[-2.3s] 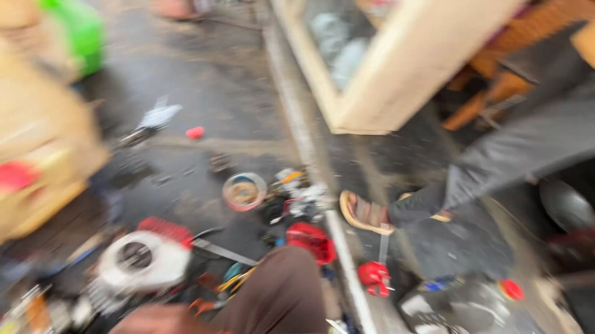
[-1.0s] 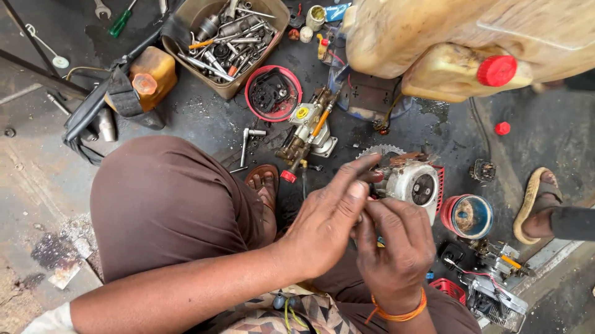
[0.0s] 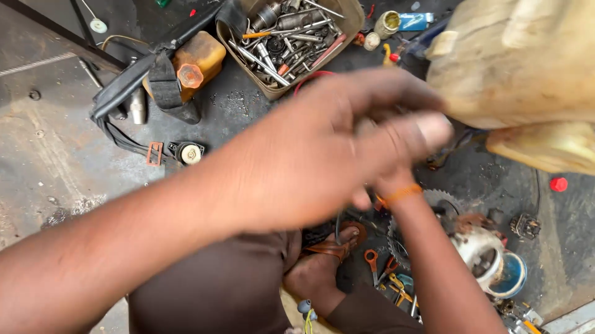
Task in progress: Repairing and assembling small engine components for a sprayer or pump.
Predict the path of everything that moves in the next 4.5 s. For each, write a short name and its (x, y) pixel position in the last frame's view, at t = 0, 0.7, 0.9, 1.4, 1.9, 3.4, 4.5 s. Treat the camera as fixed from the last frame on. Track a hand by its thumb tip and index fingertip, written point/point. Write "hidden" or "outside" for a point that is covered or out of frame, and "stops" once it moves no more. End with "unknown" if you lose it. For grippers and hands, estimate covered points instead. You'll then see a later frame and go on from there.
round metal clutch assembly: hidden (277, 106) (289, 117) (298, 146) (387, 178) (427, 303) (405, 182)
left hand: (454, 128)/(449, 122) (281, 16)/(336, 69) (303, 32)/(346, 78) (326, 75)/(345, 107) (422, 179)/(408, 147) (447, 267)/(445, 263) (433, 189)/(442, 108)
right hand: (351, 147)/(360, 135) (307, 112)/(322, 103) (330, 116)/(344, 108) (364, 137)/(365, 130) (388, 189)/(388, 187) (422, 327)/(434, 325) (406, 182)/(412, 161)

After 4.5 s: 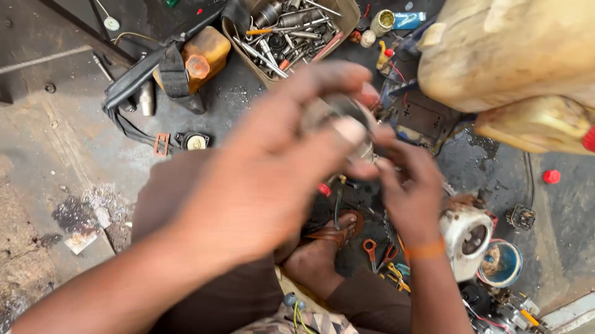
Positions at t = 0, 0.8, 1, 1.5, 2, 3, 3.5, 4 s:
round metal clutch assembly: (338, 128) (171, 41) (181, 40) (196, 42) (216, 53) (218, 54) (224, 68) (248, 89)
left hand: (350, 127)/(364, 78) (166, 25)/(186, 7) (170, 25)/(180, 6) (198, 39)/(202, 13) (224, 55)/(232, 35) (228, 65)/(237, 41) (231, 80)/(241, 61) (258, 92)/(260, 76)
right hand: (380, 161)/(385, 143) (330, 123)/(321, 111) (324, 116)/(323, 113) (311, 115)/(321, 118) (321, 118)/(321, 121) (332, 95)/(327, 97) (321, 122)/(326, 124) (314, 119)/(318, 122)

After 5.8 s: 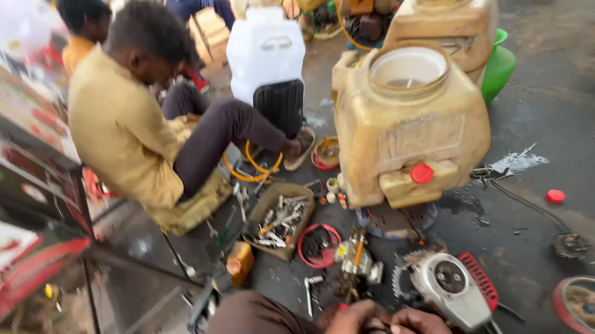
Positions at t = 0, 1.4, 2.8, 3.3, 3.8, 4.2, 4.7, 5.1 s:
round metal clutch assembly: (377, 328) outside outside (381, 323) (383, 328) (379, 325) outside (383, 330)
left hand: outside/(378, 326) outside/(397, 320) outside/(388, 318) (374, 330)/(388, 315) (374, 327)/(383, 319) (378, 332)/(380, 315) outside/(375, 318) outside/(376, 316)
right hand: (394, 329)/(395, 330) outside/(408, 332) unknown

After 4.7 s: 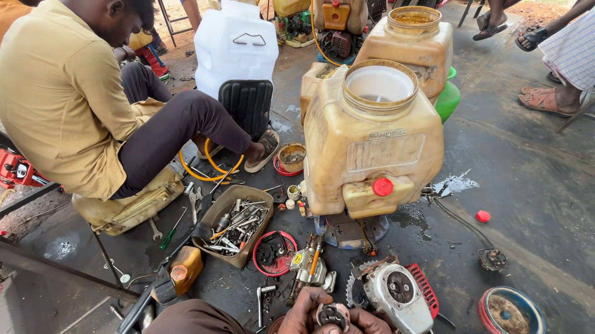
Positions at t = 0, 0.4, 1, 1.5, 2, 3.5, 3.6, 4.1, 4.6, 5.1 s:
round metal clutch assembly: (332, 317) (335, 312) (336, 309) (337, 324) (342, 330) (402, 282) (402, 281) stops
left hand: (335, 321)/(327, 300) (337, 319)/(327, 297) (334, 309)/(329, 295) (342, 323)/(335, 308) (342, 327)/(337, 317) (394, 281)/(387, 278) (392, 280)/(386, 278) (391, 278)/(382, 275) (386, 267)/(387, 259) (390, 274)/(395, 267)
right hand: (346, 320)/(340, 318) (346, 323)/(338, 309) (342, 319)/(341, 303) (343, 324)/(341, 315) (344, 332)/(342, 321) (408, 286)/(415, 282) (407, 285)/(414, 282) (407, 284)/(411, 281) (407, 279)/(411, 276) (411, 279)/(415, 277)

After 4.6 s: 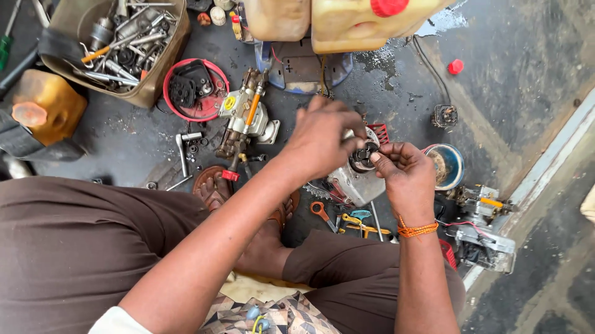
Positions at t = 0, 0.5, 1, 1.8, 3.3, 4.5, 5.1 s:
left hand: (355, 144)/(358, 133) (357, 152)/(366, 144) (356, 160)/(363, 148) (358, 160)/(363, 147) (360, 158)/(363, 144) (360, 160)/(362, 144) (361, 155)/(369, 140)
right hand: (373, 156)/(378, 152) (376, 156)/(381, 153) (376, 157)/(381, 155) (378, 154)/(382, 151) (374, 155)/(379, 151) (377, 154)/(376, 146) (380, 143)/(391, 147)

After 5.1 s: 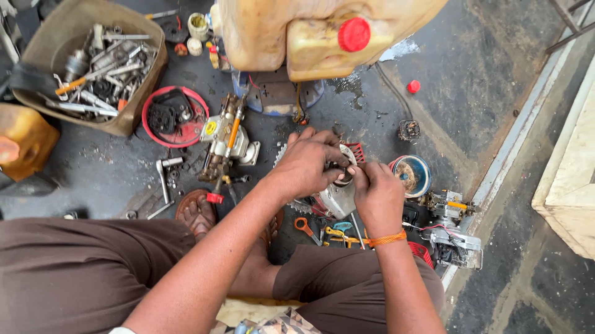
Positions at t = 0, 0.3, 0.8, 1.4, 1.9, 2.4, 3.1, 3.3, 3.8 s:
right hand: (354, 169)/(364, 172) (356, 177)/(356, 167) (352, 172)/(363, 169) (348, 177)/(358, 170) (350, 181)/(357, 171) (347, 173)/(351, 167) (346, 182)/(353, 172) (343, 178)/(351, 174) (344, 183)/(354, 182)

